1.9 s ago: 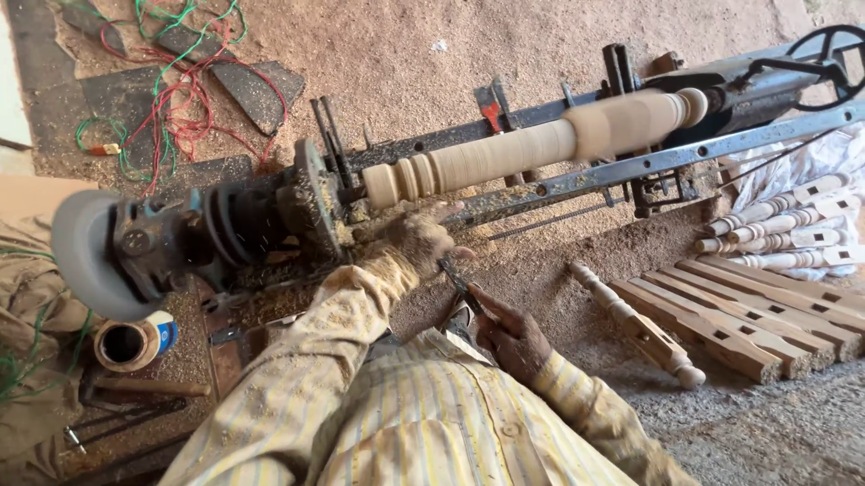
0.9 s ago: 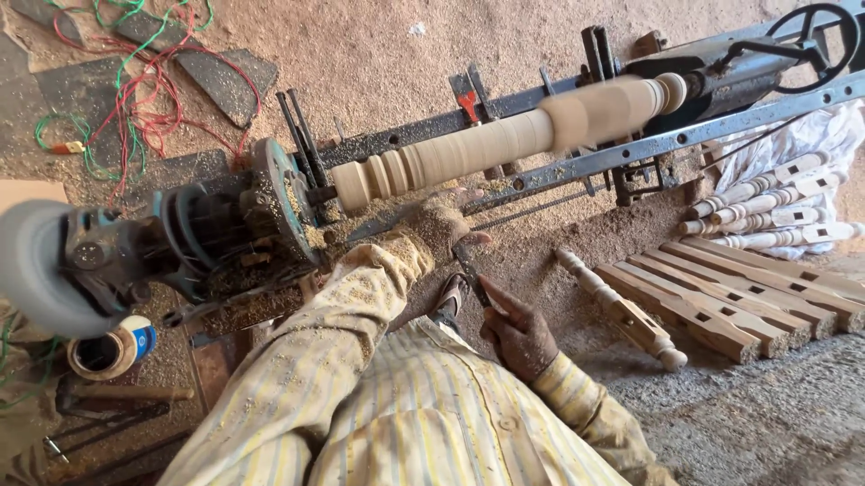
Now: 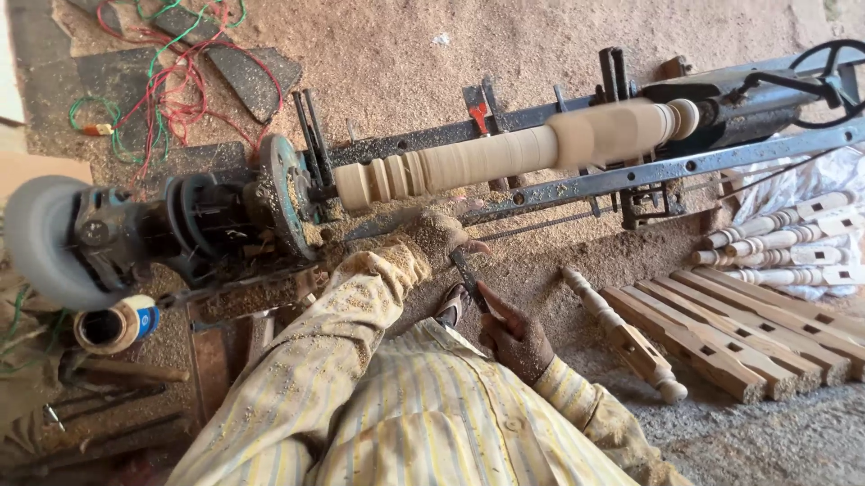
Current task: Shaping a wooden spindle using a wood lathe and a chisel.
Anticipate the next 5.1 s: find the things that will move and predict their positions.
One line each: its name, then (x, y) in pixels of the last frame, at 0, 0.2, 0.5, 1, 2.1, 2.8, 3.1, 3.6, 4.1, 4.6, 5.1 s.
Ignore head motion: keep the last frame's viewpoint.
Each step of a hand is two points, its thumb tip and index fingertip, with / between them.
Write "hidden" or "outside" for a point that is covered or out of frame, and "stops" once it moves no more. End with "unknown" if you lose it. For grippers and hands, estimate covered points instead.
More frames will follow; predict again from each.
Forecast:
metal wood-turning chisel: (466, 275) (464, 271) (462, 276) (445, 276) (449, 264) (449, 261) (447, 266) (434, 268) (442, 276) (441, 269) (443, 269)
right hand: (486, 322)/(480, 286) (488, 311)/(479, 279) (486, 319)/(477, 283) (455, 324)/(455, 290) (465, 310)/(463, 277) (475, 308)/(466, 274) (468, 315)/(461, 281) (444, 320)/(446, 286) (452, 324)/(451, 289) (462, 315)/(457, 282) (454, 317)/(451, 282)

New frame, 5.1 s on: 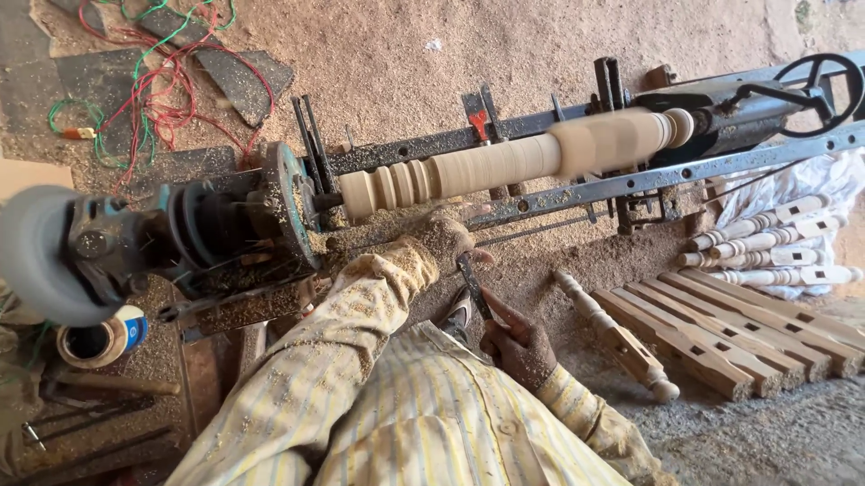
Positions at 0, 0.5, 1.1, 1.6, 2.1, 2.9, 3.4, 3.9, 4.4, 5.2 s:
metal wood-turning chisel: (470, 279) (464, 278) (458, 283) (463, 279) (471, 275) (469, 273) (470, 283) (503, 275) (497, 268) (495, 268)
left hand: (450, 289)/(435, 273) (450, 290)/(436, 272) (454, 282)/(441, 265) (451, 288)/(436, 271) (459, 284)/(442, 268) (455, 283)/(442, 264) (456, 283)/(444, 263) (482, 273)/(470, 253) (487, 262)/(475, 245) (490, 259)/(478, 241)
right hand: (487, 328)/(482, 293) (474, 328)/(476, 294) (470, 331)/(471, 298) (479, 325)/(475, 291) (496, 315)/(487, 283) (484, 325)/(478, 291) (485, 329)/(481, 295) (517, 316)/(513, 282) (520, 309)/(512, 275) (519, 309)/(511, 276)

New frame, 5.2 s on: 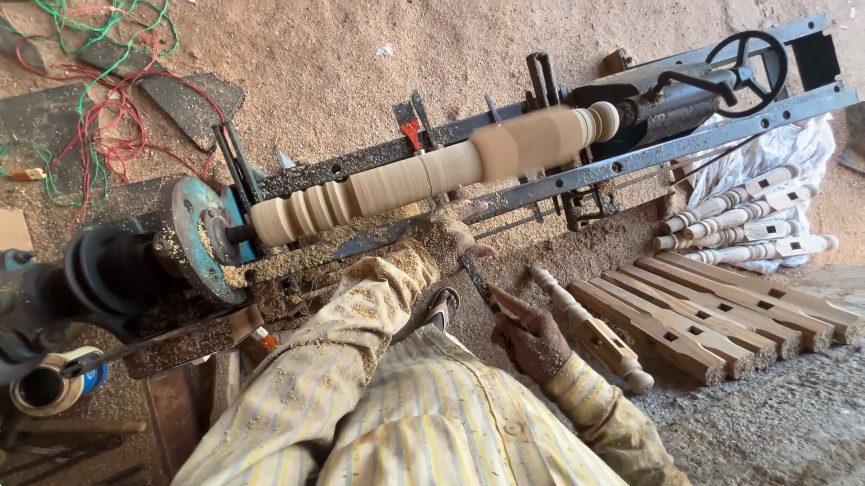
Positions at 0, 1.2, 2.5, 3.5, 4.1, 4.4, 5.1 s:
left hand: (472, 268)/(461, 250) (463, 277)/(453, 257) (462, 284)/(453, 261) stops

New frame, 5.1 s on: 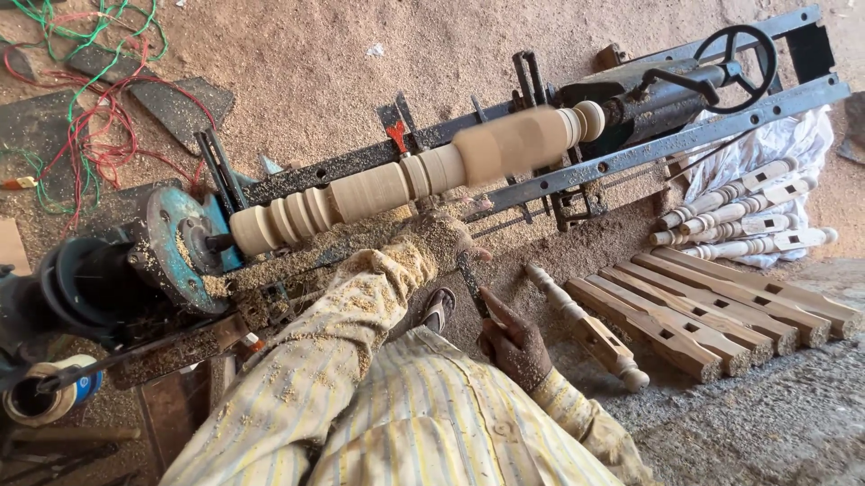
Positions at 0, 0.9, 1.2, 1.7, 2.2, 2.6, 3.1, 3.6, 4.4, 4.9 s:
right hand: (486, 327)/(481, 292) (498, 320)/(488, 287) (497, 327)/(487, 292) (491, 328)/(485, 291) (504, 325)/(493, 291) (487, 331)/(477, 294) (486, 322)/(480, 289) (498, 317)/(483, 279) (484, 327)/(477, 291) (482, 322)/(478, 289)

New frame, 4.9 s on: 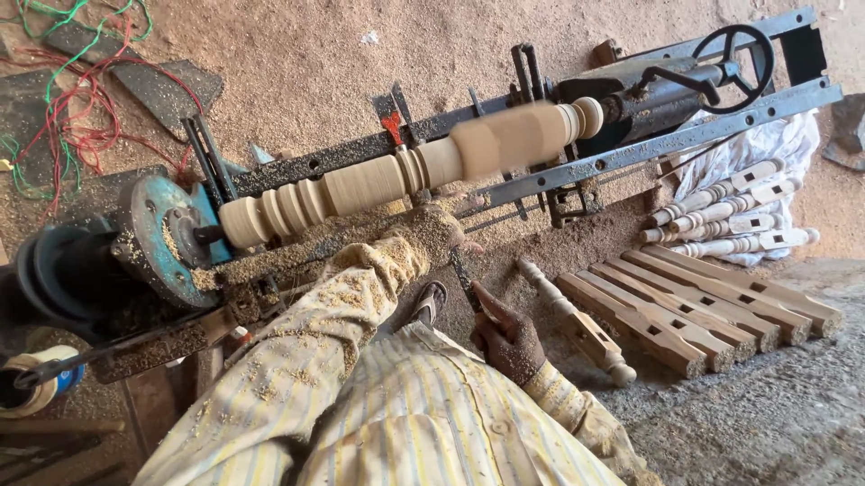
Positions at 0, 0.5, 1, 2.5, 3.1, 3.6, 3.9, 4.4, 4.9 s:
right hand: (479, 319)/(476, 285) (484, 318)/(477, 284) (490, 318)/(481, 280) (484, 318)/(481, 284) (505, 309)/(526, 258) (502, 313)/(524, 263) (489, 315)/(480, 286) (489, 310)/(480, 273) (488, 312)/(487, 277)

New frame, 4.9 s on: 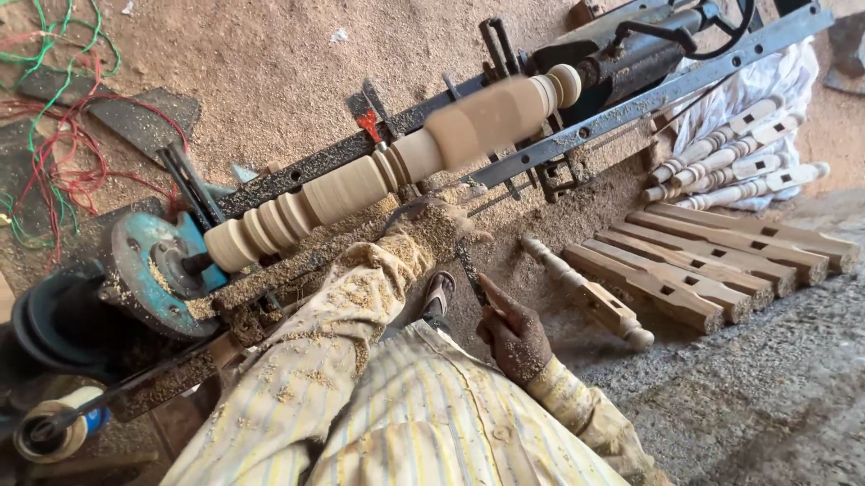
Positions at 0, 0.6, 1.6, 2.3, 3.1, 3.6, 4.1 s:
metal wood-turning chisel: (470, 271) (476, 269) (476, 269) (478, 274) (478, 272) (486, 274) (504, 302)
left hand: (446, 302)/(448, 267) (445, 302)/(449, 267) (443, 302)/(446, 266) (443, 299)/(446, 263) (444, 300)/(448, 262) (483, 296)/(486, 253) (455, 328)/(461, 287)
right hand: (486, 313)/(481, 278) (500, 311)/(488, 277) (495, 311)/(488, 276) (500, 320)/(492, 286) (497, 318)/(491, 284) (503, 322)/(498, 289) (520, 346)/(518, 344)

